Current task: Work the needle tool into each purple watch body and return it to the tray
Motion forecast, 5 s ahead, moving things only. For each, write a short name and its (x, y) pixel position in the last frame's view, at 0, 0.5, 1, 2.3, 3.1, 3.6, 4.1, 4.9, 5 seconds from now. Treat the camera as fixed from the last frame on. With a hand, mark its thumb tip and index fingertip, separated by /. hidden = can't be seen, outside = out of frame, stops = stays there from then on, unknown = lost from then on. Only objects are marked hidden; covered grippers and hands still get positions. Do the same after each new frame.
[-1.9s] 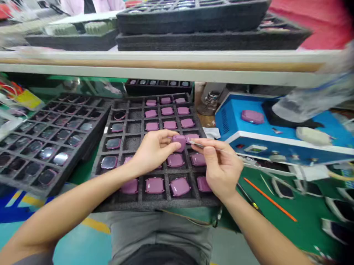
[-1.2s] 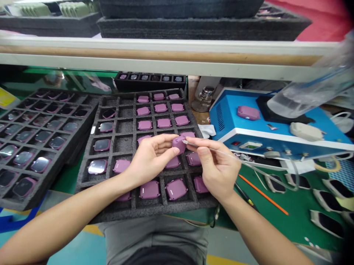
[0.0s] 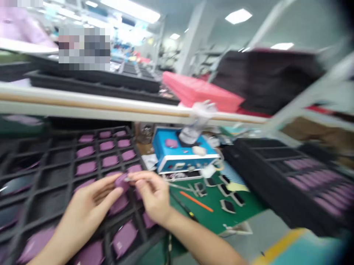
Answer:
needle tool with clear tube: (138, 180) (138, 175) (141, 177) (142, 181) (142, 181) (144, 185) (143, 190) (145, 184) (145, 182)
purple watch body: (122, 183) (122, 181) (123, 179) (125, 183) (125, 182) (117, 178) (65, 207) (57, 203) (57, 203)
purple watch body: (7, 217) (7, 217) (7, 217) (7, 217) (7, 217) (7, 217) (63, 204) (124, 189) (125, 188)
right hand: (139, 180)/(132, 179) (133, 175)/(127, 173) (137, 178)/(130, 177) (140, 181)/(134, 180) (141, 182)/(134, 181) (144, 188)/(139, 187) (142, 192)/(138, 189) (147, 184)/(143, 183) (146, 184)/(141, 183)

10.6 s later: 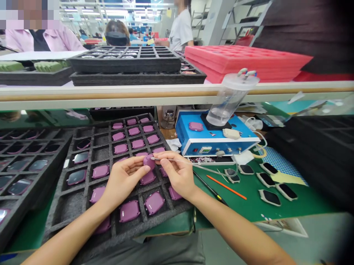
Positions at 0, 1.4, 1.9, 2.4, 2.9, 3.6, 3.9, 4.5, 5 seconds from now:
purple watch body: (149, 162) hidden (103, 154) stops
purple watch body: (76, 177) (107, 161) (150, 160) (148, 161) (147, 161) (149, 158) stops
left hand: (154, 167)/(150, 159) (114, 163)/(118, 154) (156, 164)/(156, 154) (155, 165)/(155, 155) (155, 165)/(156, 155) (155, 163)/(155, 153) stops
right hand: (162, 160)/(157, 159) (168, 163)/(164, 163) (167, 161)/(163, 160) (166, 162)/(162, 161) (166, 161)/(161, 161) (165, 159)/(160, 158) stops

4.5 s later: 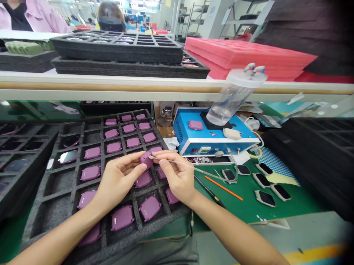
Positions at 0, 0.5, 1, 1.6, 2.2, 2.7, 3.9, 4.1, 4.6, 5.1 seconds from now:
needle tool with clear tube: (162, 159) (162, 160) (162, 160) (162, 160) (162, 160) (162, 160) (163, 159) (159, 161) (163, 166) (165, 165)
purple watch body: (147, 160) (146, 160) (147, 160) (146, 160) (146, 160) (146, 160) (148, 160) (143, 162) (94, 142) (93, 140)
left hand: (152, 166)/(149, 153) (152, 165)/(150, 153) (152, 166)/(150, 154) (153, 165)/(150, 153) (153, 165)/(150, 153) (152, 166)/(150, 154) (151, 165)/(149, 153) (150, 167)/(150, 156) (103, 133)/(102, 131) (69, 166)/(74, 159)

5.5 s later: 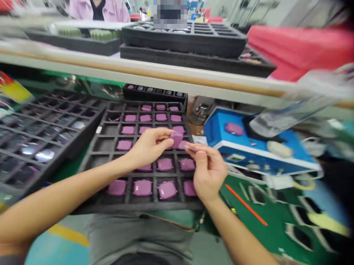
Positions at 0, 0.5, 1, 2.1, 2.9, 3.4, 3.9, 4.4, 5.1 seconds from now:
purple watch body: (176, 138) (180, 147) (179, 147) (181, 143) stops
left hand: (174, 141)/(179, 136) (182, 150)/(187, 143) (182, 151)/(187, 143) (184, 150)/(186, 141) stops
right hand: (202, 152)/(196, 150) (196, 152)/(191, 150) (196, 152)/(191, 151) (196, 149)/(190, 147) stops

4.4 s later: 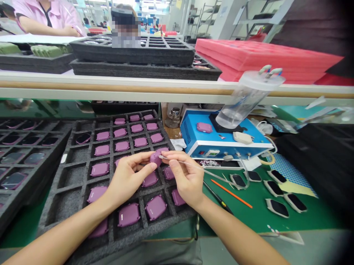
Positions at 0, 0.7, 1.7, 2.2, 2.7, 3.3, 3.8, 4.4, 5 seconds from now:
needle tool with clear tube: (172, 160) (172, 160) (171, 166) (173, 167) (174, 161) (171, 163) (171, 162) (171, 161) (172, 159)
purple watch body: (156, 158) (155, 159) (101, 128) (104, 126) stops
purple watch body: (82, 138) (82, 138) (82, 138) (81, 145) (152, 160) (154, 164) (154, 164) (154, 162) (157, 159)
left hand: (162, 164)/(162, 154) (161, 164)/(161, 154) (96, 124)/(97, 121) (86, 145)/(87, 142) (151, 158)/(155, 149) (156, 165)/(161, 154) (158, 165)/(161, 155) (158, 166)/(162, 154) (161, 163)/(159, 152)
right hand: (172, 161)/(166, 160) (171, 161)/(165, 160) (170, 168)/(166, 166) (173, 163)/(169, 163) (175, 161)/(170, 161) (172, 164)/(169, 163) (172, 164)/(168, 163) (172, 163)/(167, 162) (172, 161)/(167, 159)

